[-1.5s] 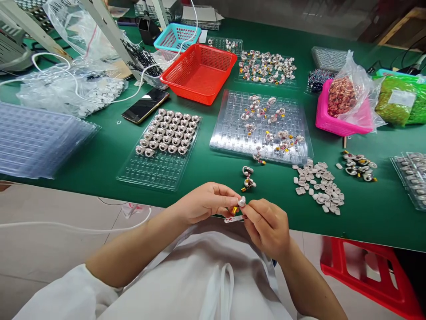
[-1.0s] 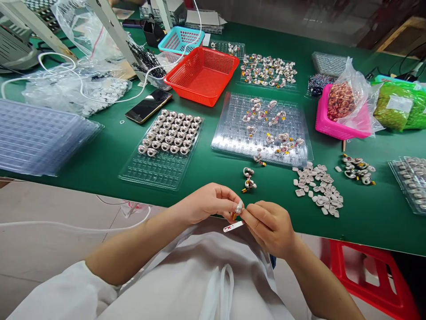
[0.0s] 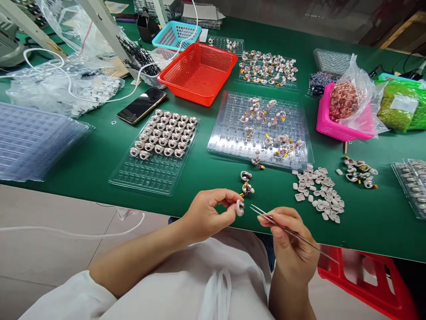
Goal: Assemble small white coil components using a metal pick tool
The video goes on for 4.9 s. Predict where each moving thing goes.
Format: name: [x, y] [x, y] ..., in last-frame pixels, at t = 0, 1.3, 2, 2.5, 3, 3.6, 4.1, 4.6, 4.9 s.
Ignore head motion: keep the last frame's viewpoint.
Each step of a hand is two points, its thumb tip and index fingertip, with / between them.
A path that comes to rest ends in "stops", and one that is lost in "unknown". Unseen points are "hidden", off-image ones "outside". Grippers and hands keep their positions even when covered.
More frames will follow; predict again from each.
metal tweezers: [292, 233] [282, 230] [287, 223] [285, 218] [283, 214] [274, 209] [273, 211] [270, 213] [272, 210]
white ear-clip component: [240, 207] [239, 208] [242, 207] [252, 204] [254, 211] [253, 211] [251, 217] [248, 219] [242, 208]
left hand: [237, 207]/[243, 207] [236, 207]/[242, 206] [239, 205]/[244, 207] [249, 209]/[256, 202] [252, 209]/[258, 205] [260, 212]/[263, 210] [256, 213]/[260, 214] [248, 215]/[255, 216] [250, 206]/[251, 204]
right hand: [276, 228]/[277, 218] [263, 225]/[263, 219] [269, 220]/[265, 215] unknown

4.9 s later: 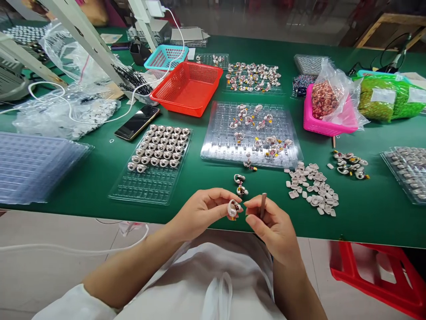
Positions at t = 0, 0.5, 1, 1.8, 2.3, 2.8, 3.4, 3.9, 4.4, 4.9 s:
metal tweezers: [262, 208] [253, 204] [262, 211] [262, 208] [260, 214] [264, 211] [274, 218] [276, 226] [275, 220] [257, 251]
white ear-clip component: [233, 209] [235, 210] [239, 209] [245, 215] [241, 221] [246, 218] [232, 215] stops
left hand: [239, 206]/[241, 205] [241, 207]/[242, 206] [241, 208]/[244, 203] [241, 216]/[247, 211] [235, 220]/[245, 217] [241, 221]/[247, 213] [237, 218]/[234, 213] [238, 211]/[235, 207] [239, 216]/[236, 212] [239, 215]/[236, 214]
right hand: [246, 216]/[244, 210] [237, 214]/[236, 216] [245, 213]/[244, 216] [245, 215]/[248, 214] [244, 222]/[245, 220] [247, 215]/[248, 215] [277, 215]/[257, 208] [270, 226]/[264, 217] [269, 218]/[260, 216] [251, 261]/[230, 254]

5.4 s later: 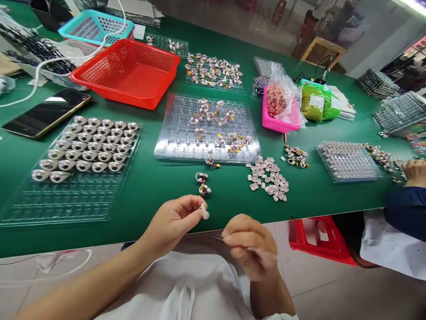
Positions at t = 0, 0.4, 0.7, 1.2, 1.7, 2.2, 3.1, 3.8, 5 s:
metal tweezers: [248, 248] [261, 194] [254, 190] [208, 218] [222, 209] [219, 210] [205, 229] [217, 210] [216, 208]
white ear-clip component: [204, 212] [218, 213] [205, 206] [195, 215] [184, 207] [183, 211] [184, 205] [188, 213] [189, 216]
small white plastic cover: hidden hidden hidden hidden [201, 205] [197, 215] [189, 206] [195, 214] [193, 212]
left hand: [207, 212]/[205, 213] [218, 213]/[217, 216] [208, 209]/[207, 209] [198, 217]/[203, 204] [188, 205]/[191, 203] [188, 208]/[190, 209] [189, 202]/[190, 201] [192, 209]/[193, 208] [185, 216]/[197, 204]
right hand: [237, 250]/[224, 243] [258, 191]/[253, 189] [252, 189]/[248, 189] [205, 210]/[200, 197] [204, 211]/[202, 208] [200, 215]/[199, 216] [198, 220]/[183, 211] [202, 214]/[198, 212] [197, 214]/[195, 207]

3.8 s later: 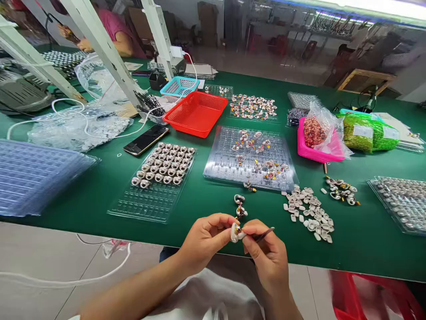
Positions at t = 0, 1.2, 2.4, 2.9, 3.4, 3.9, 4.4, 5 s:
metal tweezers: [261, 236] [259, 233] [258, 242] [259, 246] [274, 268] [249, 243] [214, 236] [228, 242]
white ear-clip component: [236, 233] [236, 236] [240, 248] [248, 249] [249, 262] [235, 237] [186, 212] [151, 183]
small white plastic cover: [241, 236] [240, 233] [241, 246] hidden hidden hidden hidden hidden
left hand: [242, 230]/[239, 229] [232, 235]/[245, 226] [236, 245]/[247, 241] [246, 255]/[238, 232] [249, 273]/[259, 239] [242, 268]/[240, 229] [178, 212]/[186, 211] [148, 187]/[156, 190]
right hand: [247, 237]/[245, 234] [241, 236]/[241, 229] [241, 244]/[237, 239] [242, 249]/[236, 240] [243, 258]/[236, 261] [234, 240]/[230, 232] [211, 234]/[207, 214] [224, 240]/[217, 231]

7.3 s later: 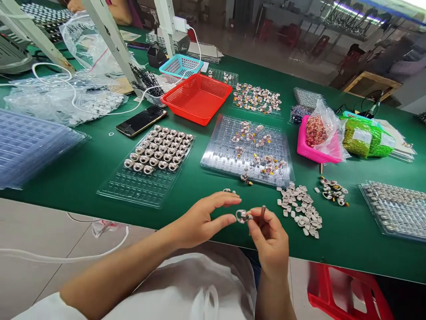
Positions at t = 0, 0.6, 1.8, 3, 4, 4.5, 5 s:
metal tweezers: [262, 217] [245, 225] [242, 228] [243, 230] [247, 218] [252, 222] [243, 221]
white ear-clip component: [243, 216] [229, 219] [225, 215] [226, 221] [230, 210] [226, 222] [225, 223]
left hand: [233, 217]/[242, 204] [229, 221]/[228, 213] [227, 213]/[225, 211] [227, 222]/[229, 217] [231, 227]/[234, 217] [226, 225]/[226, 221] [221, 213]/[226, 212]
right hand: [250, 220]/[249, 213] [236, 225]/[235, 221] [228, 223]/[229, 221] [231, 227]/[229, 221] [231, 218]/[227, 218] [239, 222]/[235, 212] [229, 225]/[226, 219]

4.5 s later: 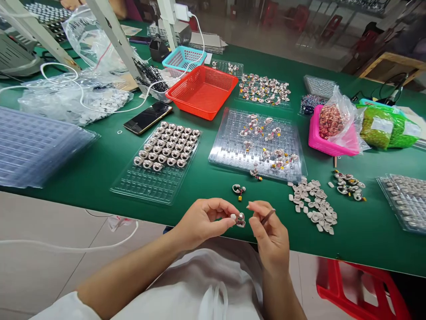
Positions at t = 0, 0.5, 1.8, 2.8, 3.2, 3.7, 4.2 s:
metal tweezers: [266, 219] [255, 217] [256, 223] [256, 218] [255, 221] [258, 229] [262, 235]
left hand: [239, 222]/[239, 217] [233, 209]/[238, 208] [236, 218]/[246, 216] [239, 218]/[241, 214] [239, 221]/[248, 220] [241, 220]/[249, 220] [245, 223]/[248, 220]
right hand: [252, 218]/[247, 209] [241, 221]/[238, 215] [246, 222]/[242, 219] [247, 220]/[244, 216] [246, 222]/[242, 219] [246, 223]/[242, 218] [248, 229]/[247, 223]

